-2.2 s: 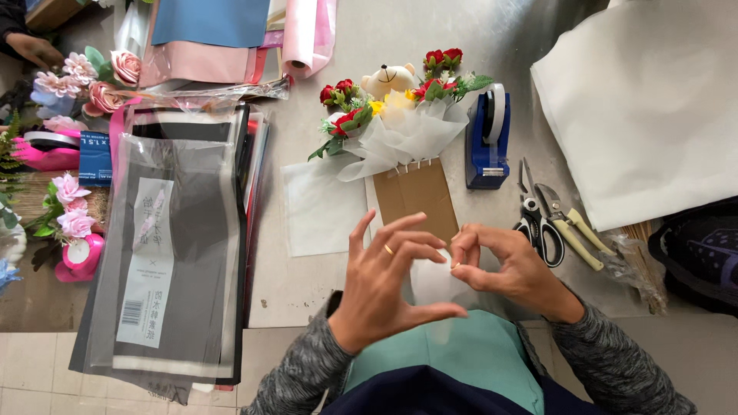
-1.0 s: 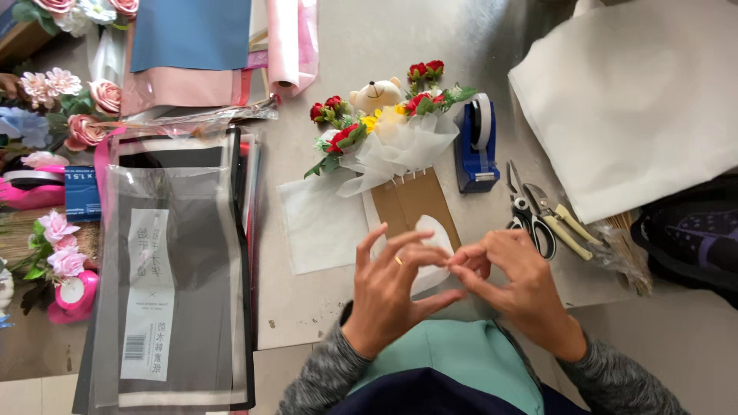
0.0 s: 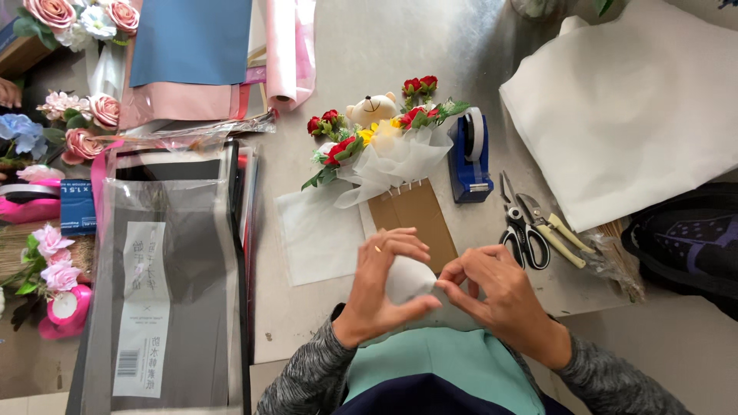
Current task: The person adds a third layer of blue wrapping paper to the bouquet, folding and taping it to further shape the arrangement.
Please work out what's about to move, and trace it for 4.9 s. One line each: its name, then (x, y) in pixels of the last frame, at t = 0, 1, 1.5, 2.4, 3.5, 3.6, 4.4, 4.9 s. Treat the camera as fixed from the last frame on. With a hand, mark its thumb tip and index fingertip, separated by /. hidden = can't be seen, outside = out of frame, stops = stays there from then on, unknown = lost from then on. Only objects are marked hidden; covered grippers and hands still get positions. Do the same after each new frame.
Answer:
white translucent paper cone: (409, 280) (419, 307) (396, 259) (341, 230) (356, 185) (356, 183) stops
left hand: (443, 304)/(425, 261) (433, 288)/(426, 283) (465, 324)/(472, 319) (372, 238)/(356, 230) (376, 190)/(357, 202) (375, 189)/(357, 200) (341, 176)/(340, 168) (377, 196)/(351, 187)
right hand: (439, 285)/(446, 282) (441, 278)/(438, 276) (445, 248)/(441, 268) (374, 204)/(362, 190) (394, 209)/(385, 203) (398, 209)/(384, 203) stops

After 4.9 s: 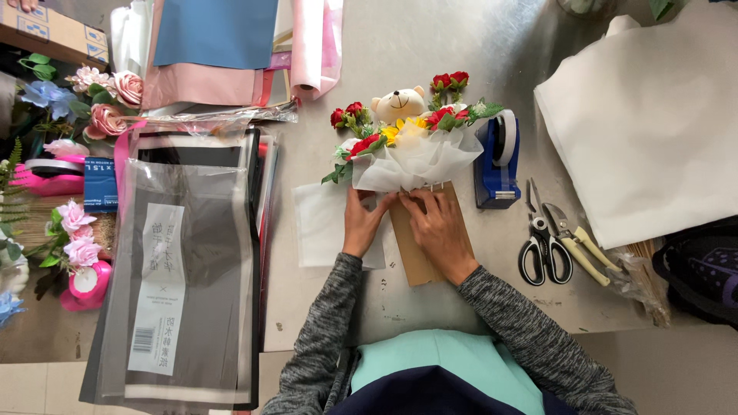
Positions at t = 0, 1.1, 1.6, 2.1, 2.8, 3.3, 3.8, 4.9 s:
left hand: (395, 194)/(369, 181) (399, 193)/(381, 187) (388, 188)/(376, 198) (387, 189)/(376, 205) (386, 188)/(372, 201) (384, 186)/(371, 199) (390, 202)/(374, 191) (394, 197)/(359, 189)
right hand: (418, 212)/(399, 197) (503, 189)/(508, 187) (496, 209)/(504, 220) (473, 230)/(473, 222) (404, 200)/(397, 188) (400, 189)/(391, 179) (395, 184)/(389, 179) (409, 221)/(392, 206)

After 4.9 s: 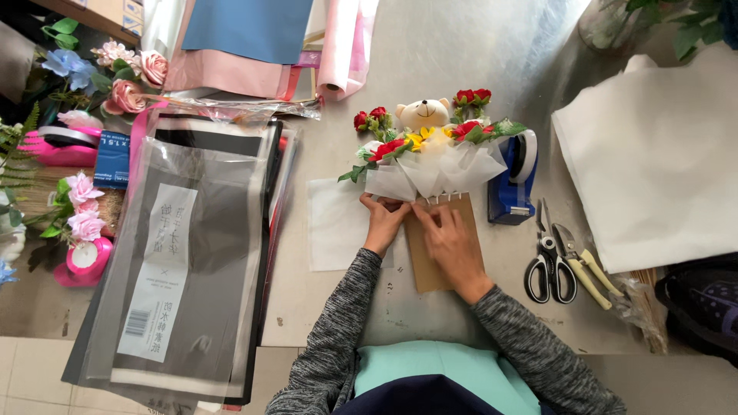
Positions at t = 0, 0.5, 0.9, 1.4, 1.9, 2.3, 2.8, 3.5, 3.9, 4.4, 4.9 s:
white translucent paper sheet: (341, 225) (341, 225) (341, 225) (341, 225) (347, 225) (347, 230) (403, 198) (342, 278) (347, 288) (369, 273) (384, 265)
left hand: (413, 203)/(377, 192) (413, 204)/(378, 193) (407, 213)/(376, 195) (308, 262)/(306, 260) (309, 265)/(313, 263) (326, 264)/(314, 263) (330, 269)/(315, 263) (320, 283)/(343, 253) (309, 304)/(353, 272) (367, 273)/(373, 253) (371, 263)/(377, 252)
right hand: (430, 227)/(415, 211) (435, 225)/(420, 199) (434, 235)/(424, 213) (353, 277)/(353, 267) (337, 261)/(341, 259) (341, 242)/(359, 239) (401, 220)/(429, 213) (363, 352)/(343, 320) (377, 304)/(366, 264) (390, 270)/(394, 228) (406, 274)/(427, 230)

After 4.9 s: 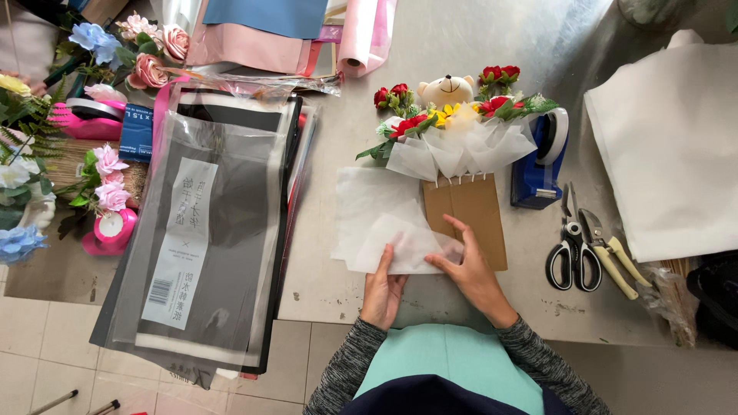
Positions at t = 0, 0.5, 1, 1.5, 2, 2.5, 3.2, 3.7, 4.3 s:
white translucent paper sheet: (404, 246) (420, 229) (429, 215) (425, 232) (430, 247) (435, 263) (455, 266) hidden hidden
left hand: (389, 244)/(395, 234) (398, 235)/(398, 229) (412, 222)/(415, 213) (389, 238)/(367, 225) (462, 274)/(460, 265) (435, 267)/(445, 253) (457, 271)/(457, 260) (447, 268)/(449, 291) (469, 283)/(458, 285)
right hand: (425, 256)/(448, 212) (443, 243)/(472, 209) (444, 249)/(478, 214) (445, 246)/(472, 232) (445, 279)/(448, 279) (473, 256)/(457, 254) (459, 267)/(452, 255) (463, 271)/(458, 261) (477, 286)/(481, 292)

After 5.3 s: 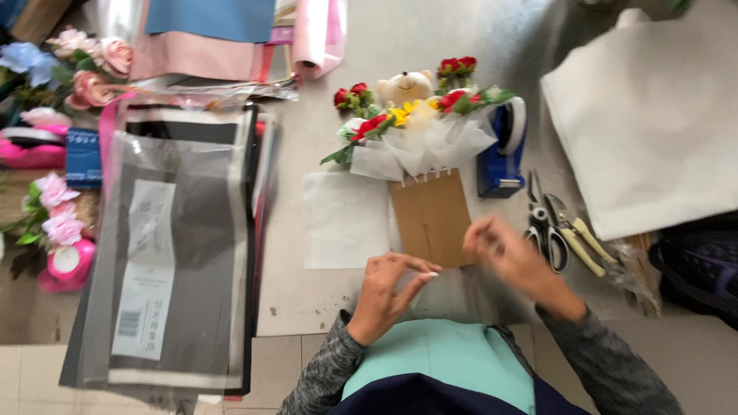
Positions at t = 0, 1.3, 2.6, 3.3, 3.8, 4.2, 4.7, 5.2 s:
white translucent paper sheet: (431, 276) (408, 260) (406, 283) (402, 285) (407, 277) (394, 317) (421, 252) (417, 273)
left hand: (432, 275)/(429, 275) (394, 234)/(402, 237) (411, 252)/(409, 248) (416, 256)/(408, 253) (424, 259)/(421, 255) (425, 285)/(428, 292) (432, 256)/(427, 230) (433, 247)/(430, 246)
right hand: (475, 243)/(473, 243) (498, 213)/(496, 210) (411, 249)/(408, 209) (420, 253)/(421, 252) (430, 259)/(428, 256) (430, 288)/(429, 288) (435, 252)/(440, 250) (440, 251)/(438, 242)

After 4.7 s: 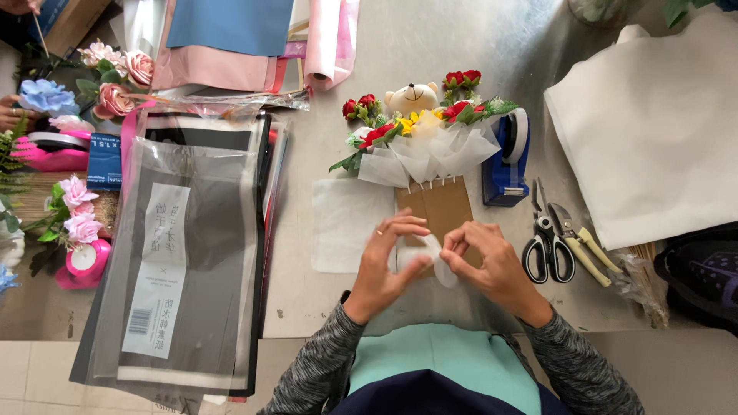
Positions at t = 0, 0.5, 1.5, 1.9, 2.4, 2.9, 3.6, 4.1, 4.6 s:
white translucent paper sheet: (424, 256) (420, 275) (422, 281) (412, 299) (419, 272) (418, 296) (394, 325) (406, 243) (404, 244)
left hand: (435, 259)/(431, 234) (437, 250)/(433, 249) (436, 253)/(435, 251) (434, 276)/(437, 283) (448, 290)/(432, 249) (439, 273)/(434, 271) (430, 298)/(436, 304) (469, 304)/(472, 305) (430, 261)/(437, 257)
right hand: (438, 256)/(444, 255) (443, 254)/(441, 246) (442, 256)/(442, 252) (442, 277)/(443, 277) (443, 267)/(446, 265) (445, 273)/(444, 271) (435, 300)/(440, 300) (457, 221)/(453, 237) (443, 226)/(445, 251)

